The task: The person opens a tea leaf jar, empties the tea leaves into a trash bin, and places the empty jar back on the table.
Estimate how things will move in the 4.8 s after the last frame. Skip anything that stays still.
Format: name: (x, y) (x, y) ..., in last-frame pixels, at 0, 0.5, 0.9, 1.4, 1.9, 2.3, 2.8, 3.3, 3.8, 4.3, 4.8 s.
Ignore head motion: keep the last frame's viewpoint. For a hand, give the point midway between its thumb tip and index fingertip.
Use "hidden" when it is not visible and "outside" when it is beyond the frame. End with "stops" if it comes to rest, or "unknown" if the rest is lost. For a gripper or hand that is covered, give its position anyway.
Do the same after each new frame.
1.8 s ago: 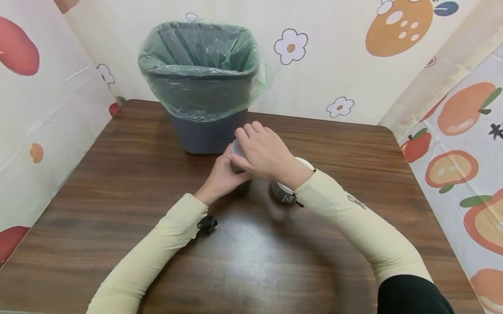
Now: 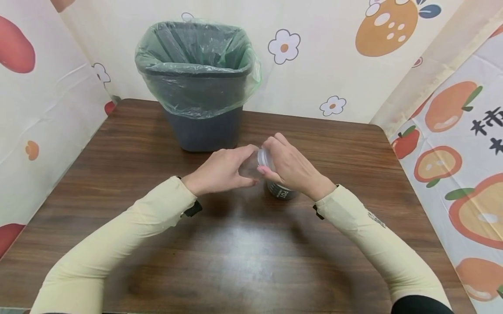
small translucent round jar lid: (264, 159) (268, 162) (270, 168) stops
right hand: (261, 159) (265, 163) (263, 168) (266, 162) (266, 170) (265, 171) (263, 161) (265, 167) stops

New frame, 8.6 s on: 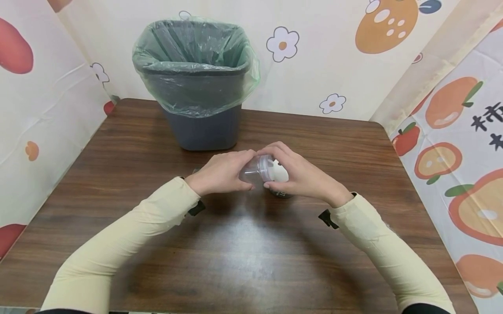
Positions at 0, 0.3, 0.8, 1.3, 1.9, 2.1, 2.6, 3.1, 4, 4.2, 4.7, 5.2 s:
clear plastic tea leaf jar: (248, 171) (249, 171) (249, 172) (249, 172) (249, 173) (249, 173) (249, 172) (249, 173) (245, 172) (241, 171) (229, 169) (228, 167)
small translucent round jar lid: (266, 167) (266, 166) (266, 169) (267, 167) (266, 168) (266, 169) (267, 168) (267, 169) (268, 170) (268, 170) (265, 177) (260, 186)
left hand: (255, 174) (256, 174) (255, 176) (255, 176) (256, 176) (255, 176) (255, 178) (255, 178) (251, 177) (246, 176) (233, 174) (231, 171)
right hand: (261, 170) (263, 166) (264, 171) (263, 168) (263, 170) (263, 172) (263, 164) (264, 172) (267, 172) (268, 174) (263, 180) (257, 190)

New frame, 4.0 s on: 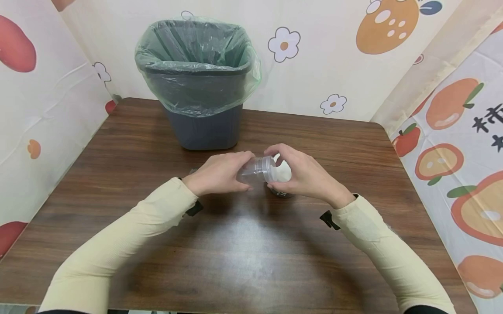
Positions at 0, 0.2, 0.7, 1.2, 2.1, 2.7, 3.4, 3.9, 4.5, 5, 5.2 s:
clear plastic tea leaf jar: (246, 172) (242, 171) (230, 169) (229, 166) (230, 166) (230, 166) (230, 167) (233, 165) (222, 142) (202, 104) (190, 80)
small translucent round jar lid: (269, 169) (269, 169) (266, 176) (262, 185) (252, 197) (250, 200) (251, 201) stops
left hand: (252, 177) (247, 175) (234, 174) (232, 171) (234, 171) (233, 171) (234, 172) (237, 170) (226, 148) (206, 114) (199, 89)
right hand: (268, 172) (269, 173) (264, 180) (257, 190) (248, 201) (246, 203) (247, 206) (247, 196) (271, 136) (275, 88) (275, 70)

